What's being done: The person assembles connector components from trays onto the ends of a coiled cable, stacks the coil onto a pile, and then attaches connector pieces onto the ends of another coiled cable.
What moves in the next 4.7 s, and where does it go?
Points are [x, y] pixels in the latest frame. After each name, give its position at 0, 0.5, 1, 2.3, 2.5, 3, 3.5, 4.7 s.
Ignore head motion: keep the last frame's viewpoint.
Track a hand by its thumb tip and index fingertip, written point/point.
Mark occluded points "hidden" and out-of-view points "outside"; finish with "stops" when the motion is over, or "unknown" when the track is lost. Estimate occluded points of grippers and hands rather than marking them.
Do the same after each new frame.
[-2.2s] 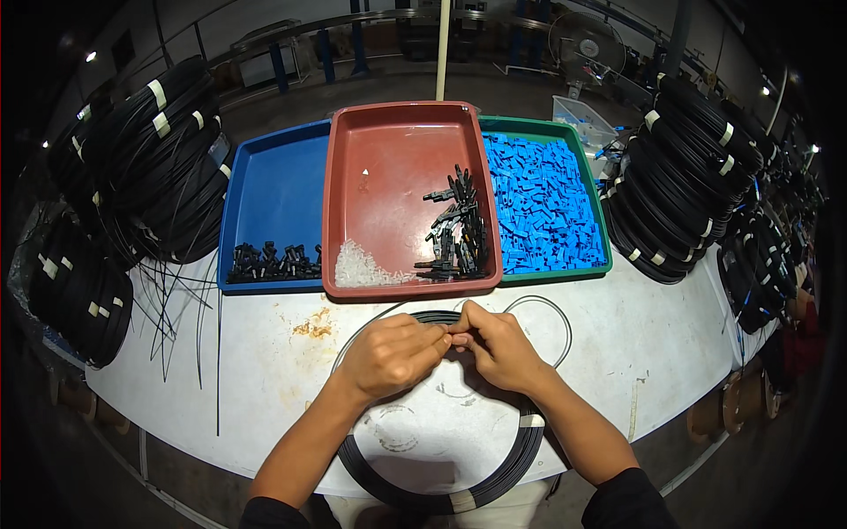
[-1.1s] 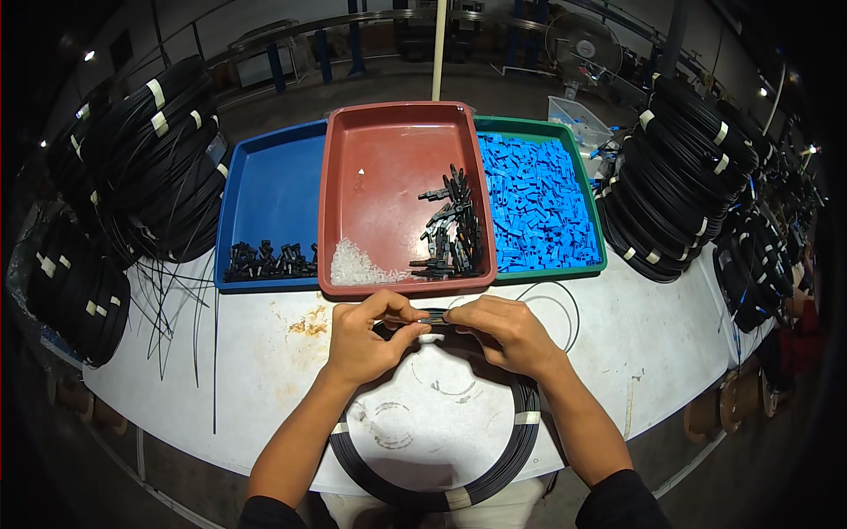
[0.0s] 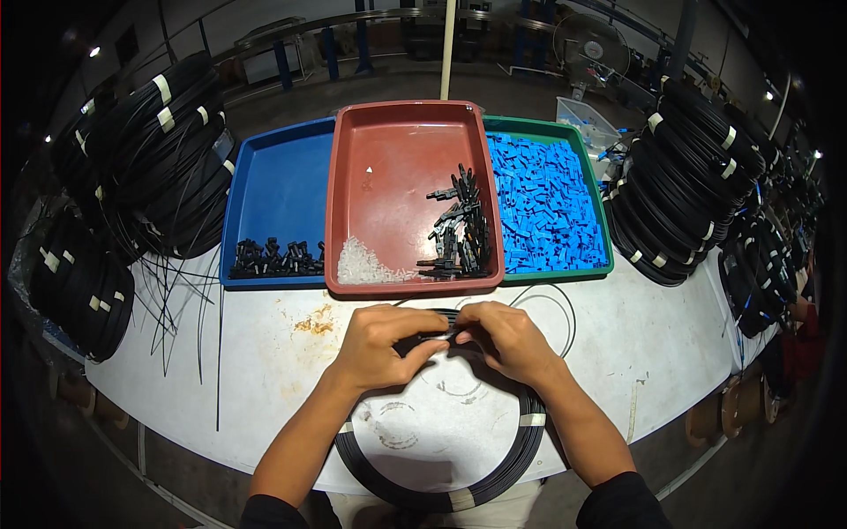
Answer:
left hand: [439, 341]/[438, 328] [442, 339]/[443, 331] [443, 344]/[445, 331] [443, 344]/[445, 334] [433, 331]/[431, 320] [427, 332]/[425, 305] [367, 239]/[369, 227] [389, 262]/[387, 260]
right hand: [457, 341]/[459, 322] [464, 343]/[463, 333] [465, 346]/[470, 339] [462, 338]/[463, 328] [468, 336]/[460, 317] [466, 347]/[441, 328] [467, 343]/[447, 327] [470, 350]/[453, 333]

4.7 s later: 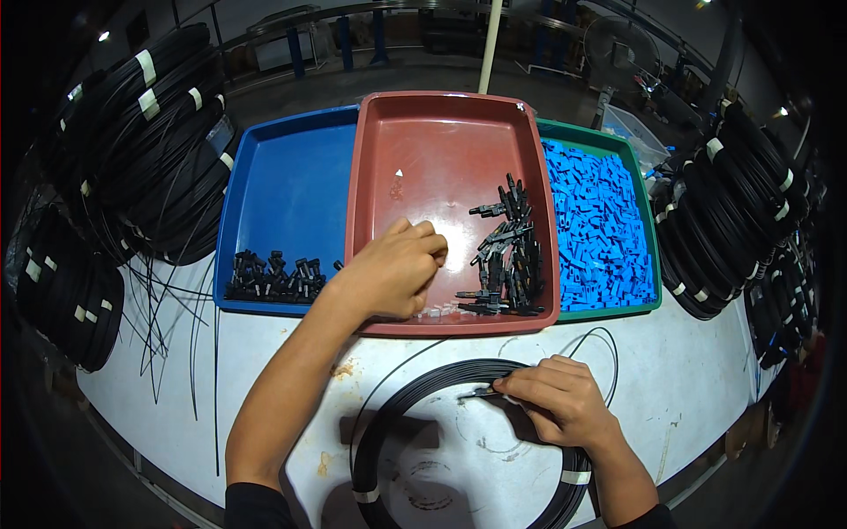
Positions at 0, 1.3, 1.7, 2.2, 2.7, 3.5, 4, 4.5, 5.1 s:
coiled black cable: [470, 458] [481, 470] [479, 472] [478, 468] [479, 469] [480, 468] [484, 466] [477, 464] [505, 443]
black connector body: [482, 393] [507, 358] [498, 364] [493, 376] [493, 375] [493, 389] [492, 383] [589, 285] [600, 284]
small clear plastic cap: hidden [482, 351] [480, 362] [479, 377] [477, 376] [477, 393] [475, 386] hidden hidden
left hand: [423, 287]/[420, 284] [474, 363]/[474, 349] [472, 368]/[473, 356] [466, 374]/[468, 373] [458, 372]/[473, 371] [441, 384]/[469, 391] [459, 382]/[469, 372] [490, 348]/[491, 328] [580, 219]/[585, 207]
right hand: [518, 401]/[503, 385] [531, 373]/[524, 357] [531, 380]/[520, 364] [528, 385]/[516, 373] [527, 386]/[514, 373] [520, 397]/[510, 388] [521, 394]/[512, 379] [594, 300]/[599, 291] [605, 296]/[609, 288]

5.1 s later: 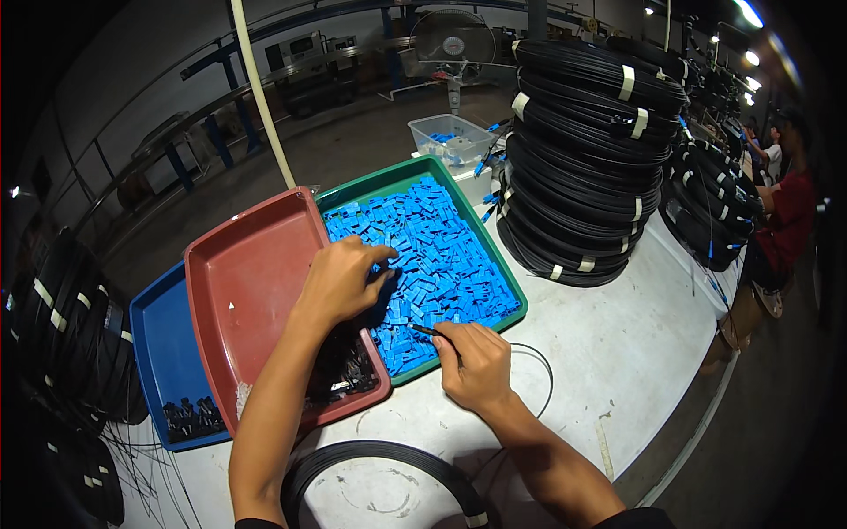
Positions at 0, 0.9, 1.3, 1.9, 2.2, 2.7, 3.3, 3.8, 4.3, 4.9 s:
coiled black cable: [384, 505] [388, 504] [385, 511] [380, 522] stops
black connector body: [426, 331] [415, 339] [411, 341] [386, 382] [347, 439] [344, 448] [349, 459] [344, 445] stops
blue connector housing: hidden hidden [404, 236] hidden hidden hidden hidden hidden [315, 453] [307, 454]
left hand: [387, 275]/[389, 259] [412, 254]/[411, 243] [409, 248]/[410, 227] [318, 416]/[322, 404] [334, 448]/[326, 428] [330, 451]/[326, 442] [339, 461]/[331, 453] [331, 454]/[324, 447] [335, 459]/[306, 445] [332, 457]/[306, 448]
right hand: [438, 339]/[439, 330] [428, 346]/[430, 339] [426, 348]/[427, 340] [394, 390]/[384, 380] [375, 447]/[352, 439] [379, 459]/[347, 451] [372, 471]/[353, 459] [363, 460]/[350, 444] [364, 445]/[364, 432] [364, 447]/[364, 436]

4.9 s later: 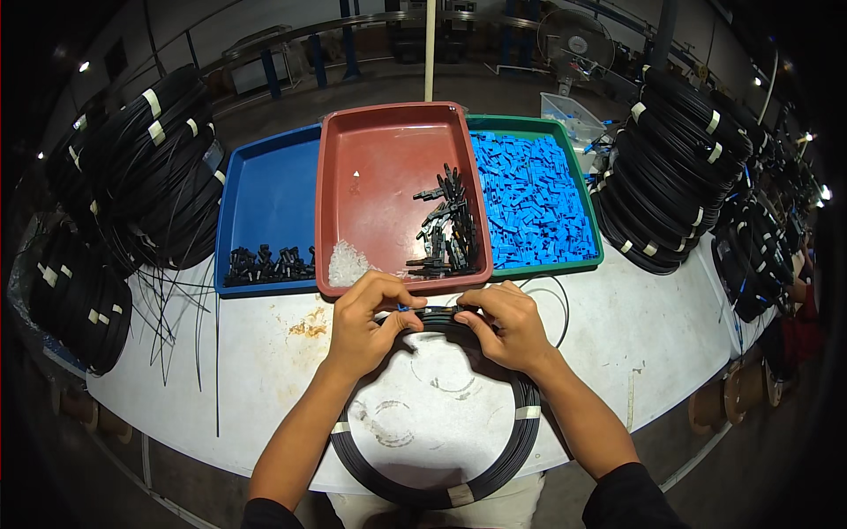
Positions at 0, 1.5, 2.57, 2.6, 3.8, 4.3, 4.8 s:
black connector body: [442, 311] [444, 312] [450, 328] [450, 328] [456, 329] [453, 327] hidden
blue connector housing: [405, 309] [417, 313] [432, 330] [432, 329] [438, 330] [443, 330] hidden
left hand: [428, 318]/[407, 303] [433, 328]/[400, 310] [434, 338]/[430, 323] [434, 338]/[430, 323] [440, 340]/[437, 322] stops
right hand: [459, 318]/[464, 307] [460, 322]/[464, 311] [454, 335]/[461, 324] [453, 335]/[460, 324] [455, 334]/[459, 322] [452, 342]/[460, 323] [460, 341]/[463, 339]

